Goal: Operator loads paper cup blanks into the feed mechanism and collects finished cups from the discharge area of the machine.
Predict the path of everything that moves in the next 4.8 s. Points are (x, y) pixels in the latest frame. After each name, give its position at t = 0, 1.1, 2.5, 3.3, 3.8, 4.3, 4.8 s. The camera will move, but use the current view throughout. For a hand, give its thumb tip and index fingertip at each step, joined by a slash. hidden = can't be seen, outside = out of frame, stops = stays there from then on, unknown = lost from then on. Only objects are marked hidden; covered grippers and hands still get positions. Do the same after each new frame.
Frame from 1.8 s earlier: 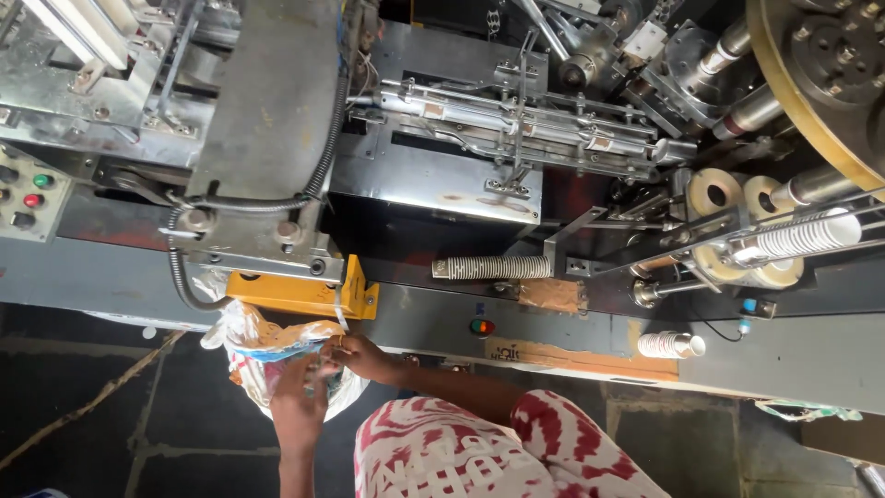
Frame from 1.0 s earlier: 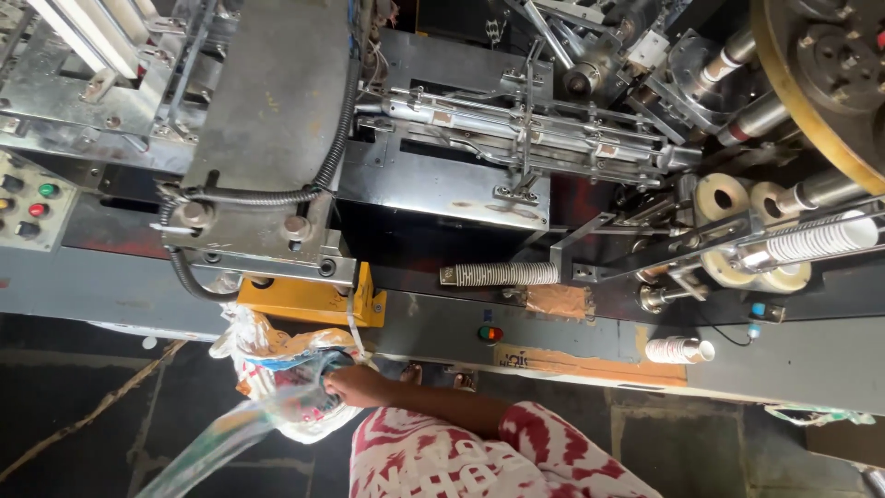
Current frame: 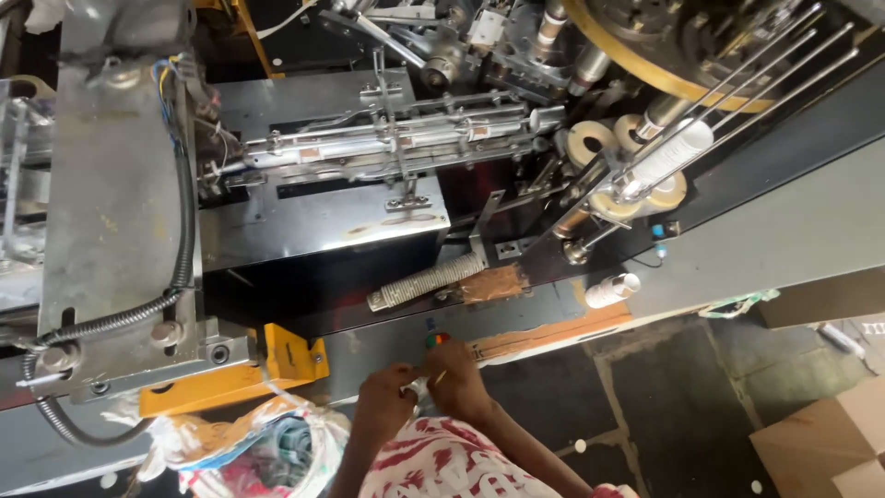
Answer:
clear plastic sleeve with green print: (416, 391) (445, 377) (395, 361) (464, 337) (425, 360) (461, 388) (450, 388)
stack of paper cups: (426, 282) (426, 282) (432, 397) (458, 349) (420, 382) (459, 396) (450, 397)
left hand: (409, 390)/(422, 372) (423, 398)/(438, 391) (408, 410)/(421, 380) (456, 362)/(448, 333) (413, 359)/(412, 357) (442, 404)/(452, 392) (429, 377)/(428, 382)
right hand: (436, 372)/(432, 363) (457, 392)/(461, 386) (446, 415)/(433, 378) (450, 386)/(455, 392) (442, 373)/(429, 358) (435, 368)/(435, 363) (442, 368)/(439, 377)

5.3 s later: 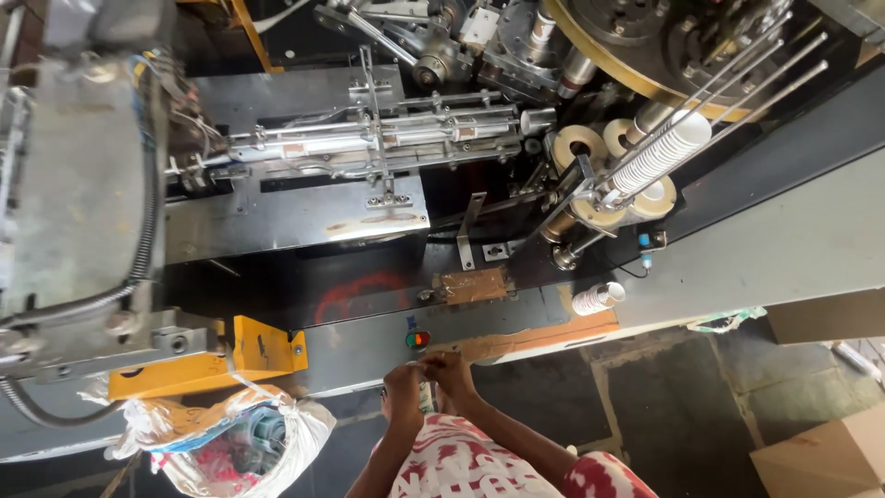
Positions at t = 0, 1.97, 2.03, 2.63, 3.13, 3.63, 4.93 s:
clear plastic sleeve with green print: (426, 393) outside stops
stack of paper cups: (426, 398) outside stops
clear plastic sleeve with green print: hidden hidden hidden (265, 451) outside (377, 374) (436, 364)
left hand: (419, 371)/(427, 373) (264, 467)/(260, 466) (263, 466)/(258, 464) (262, 490)/(259, 468) (320, 438)/(306, 423) (401, 385)/(406, 380) (446, 415)/(458, 401)
right hand: (421, 367)/(419, 364) (457, 419)/(462, 411) (439, 419)/(440, 413) (303, 463)/(305, 458) (344, 430)/(341, 422) (428, 372)/(430, 360) (712, 169)/(806, 149)

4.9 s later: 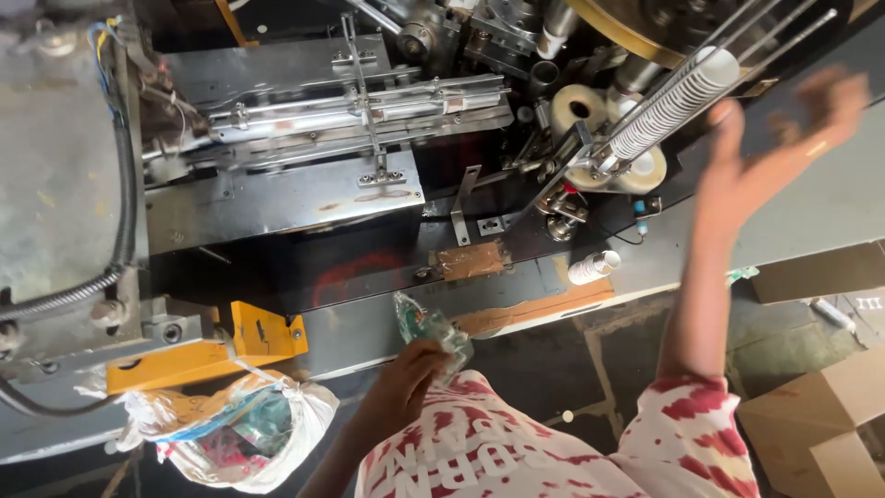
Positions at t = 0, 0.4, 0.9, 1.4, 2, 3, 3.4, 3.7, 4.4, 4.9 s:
clear plastic sleeve with green print: (429, 332) (436, 329) (445, 332) (419, 350) stops
stack of paper cups: (673, 105) (681, 109) (685, 105) (692, 98) (686, 97) (691, 97) (694, 92) stops
left hand: (440, 381)/(451, 367) (447, 390)/(466, 376) (439, 375)/(456, 356) (407, 377)/(419, 372) (411, 375)/(412, 376) (419, 377)/(409, 375) (420, 380)/(411, 376) stops
right hand: (704, 128)/(797, 104) (626, 141)/(658, 104) (623, 153)/(648, 121) (620, 147)/(656, 115) stops

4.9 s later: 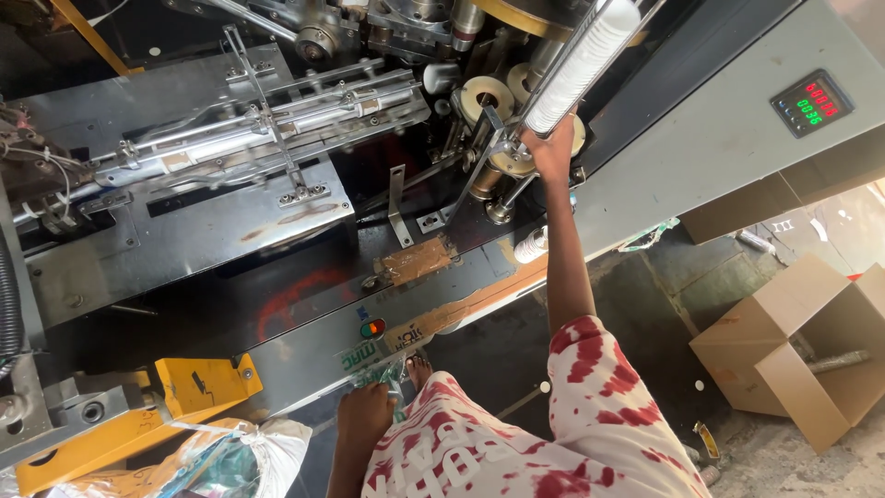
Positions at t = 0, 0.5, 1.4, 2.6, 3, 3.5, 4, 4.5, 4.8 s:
clear plastic sleeve with green print: (376, 362) (375, 362) (370, 372) (349, 332) (330, 338) (354, 336) (375, 330) (371, 354) (491, 368)
stack of paper cups: (584, 66) (583, 66) hidden (393, 344) (339, 339) (354, 336) (367, 338) (374, 363) (491, 368)
left hand: (392, 400)/(383, 398) (391, 399)/(382, 397) (356, 391)/(362, 371) (358, 354)/(334, 330) (415, 376)/(401, 343) (390, 346)/(392, 346) (387, 349)/(379, 337) (349, 328)/(345, 324) (368, 343)/(374, 327)

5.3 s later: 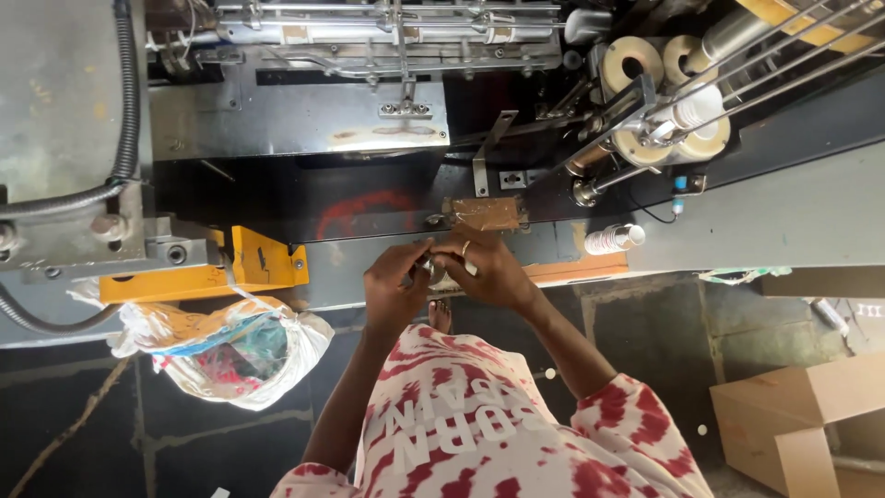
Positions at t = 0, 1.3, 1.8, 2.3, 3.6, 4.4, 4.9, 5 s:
clear plastic sleeve with green print: (438, 274) (474, 250) (416, 271) (482, 259) (442, 268) (439, 269) (445, 277) (454, 284)
stack of paper cups: (440, 279) (478, 247) hidden hidden hidden hidden hidden hidden
single paper cup: hidden hidden hidden hidden hidden (510, 171) (721, 282) hidden
left hand: (419, 263)/(426, 239) (418, 284)/(418, 272) (414, 272)/(423, 265) (470, 280)/(474, 281) (427, 270)/(417, 278) (424, 277)/(419, 289) (433, 288)/(422, 294) (439, 302)/(431, 304)
right hand: (437, 260)/(434, 250) (426, 276)/(429, 268) (423, 285)/(420, 274) (484, 245)/(497, 258) (511, 69)/(503, 70) (508, 183)/(501, 185) (551, 192)/(551, 164) (523, 150)/(519, 113)

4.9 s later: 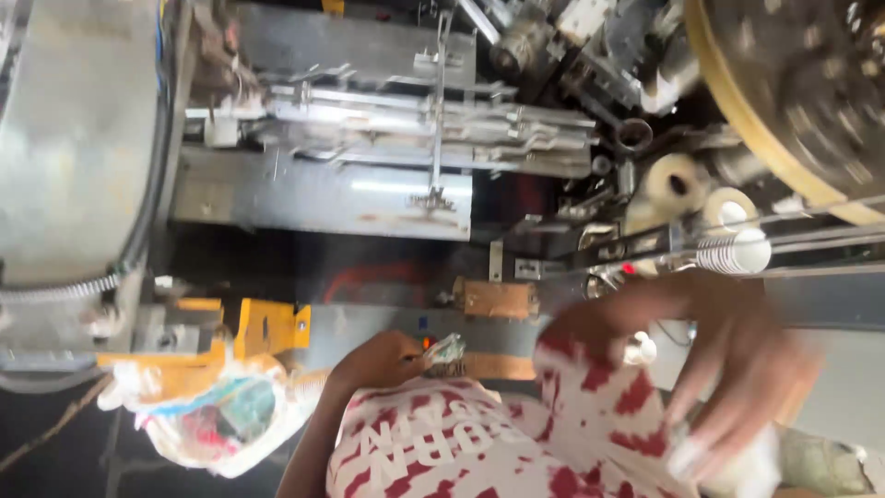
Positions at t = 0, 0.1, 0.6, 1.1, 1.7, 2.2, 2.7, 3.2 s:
clear plastic sleeve with green print: (444, 353) (452, 363) (416, 354) outside hidden hidden hidden hidden
stack of paper cups: hidden hidden (421, 393) outside hidden hidden hidden hidden
left hand: (430, 364)/(418, 365) (433, 382)/(426, 380) (400, 376)/(416, 378) (452, 461)/(441, 438) (380, 475)/(366, 460) outside outside outside
right hand: (563, 312)/(567, 283) (539, 278)/(541, 238) (422, 429)/(421, 356) outside (407, 428)/(418, 429) outside (184, 488)/(185, 481) outside

